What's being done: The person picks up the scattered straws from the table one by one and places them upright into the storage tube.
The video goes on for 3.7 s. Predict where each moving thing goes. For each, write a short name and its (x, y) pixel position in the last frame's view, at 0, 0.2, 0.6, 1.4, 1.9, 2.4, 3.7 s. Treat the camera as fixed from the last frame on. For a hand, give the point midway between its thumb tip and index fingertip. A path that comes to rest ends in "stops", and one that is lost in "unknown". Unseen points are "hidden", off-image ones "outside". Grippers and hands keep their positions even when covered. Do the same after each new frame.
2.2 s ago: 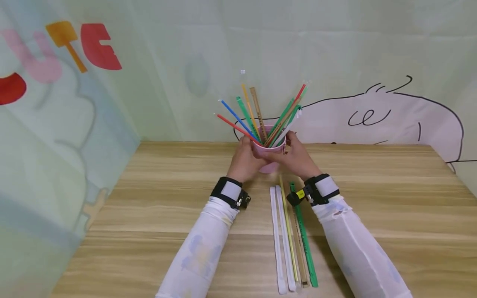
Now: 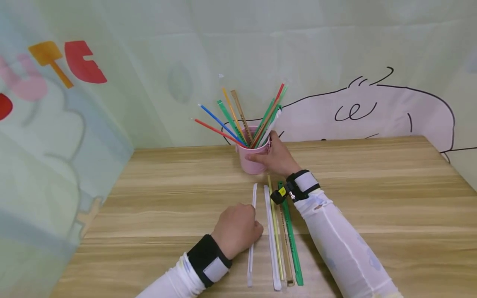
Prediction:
white paper-wrapped straw: (252, 235) (248, 233) (238, 213) (213, 127) (218, 120) (230, 128) (229, 128)
left hand: (243, 223) (239, 221) (230, 211) (211, 135) (215, 122) (227, 137) (243, 142)

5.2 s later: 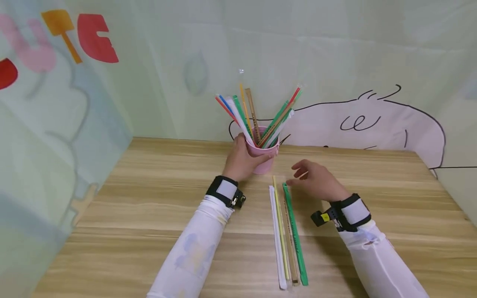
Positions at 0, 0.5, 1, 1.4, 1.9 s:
green wrapped straw: (295, 233) (295, 233) (296, 232) (300, 229) (312, 206)
right hand: (280, 175) (285, 206) (283, 210) (281, 209) (298, 187)

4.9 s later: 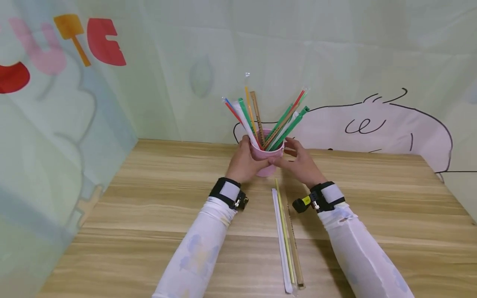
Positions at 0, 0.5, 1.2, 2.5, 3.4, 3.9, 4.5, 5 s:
white paper-wrapped straw: (281, 240) (281, 240) (281, 240) (275, 233) (253, 219) (246, 177) (248, 118) (243, 114)
left hand: (255, 148) (253, 151) (249, 150) (265, 216) (249, 210) (238, 175) (243, 122) (239, 115)
right hand: (269, 148) (260, 147) stops

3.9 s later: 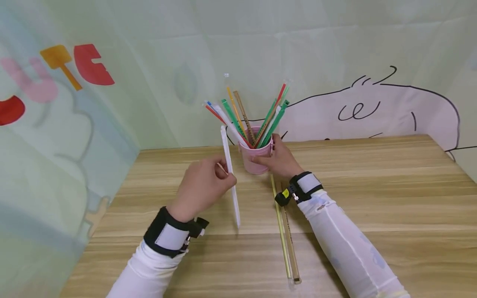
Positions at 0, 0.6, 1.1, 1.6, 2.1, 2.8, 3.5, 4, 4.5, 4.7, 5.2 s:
white paper-wrapped straw: (231, 177) (225, 119) (224, 115) (232, 128) (232, 133) stops
left hand: (222, 175) (219, 123) (218, 117) (226, 133) (229, 142) (235, 150) (249, 142) (248, 142) stops
right hand: (249, 147) (250, 146) (249, 146) (250, 146) (250, 145) (251, 146) (252, 149) (253, 150) (260, 153) (266, 164) (276, 206)

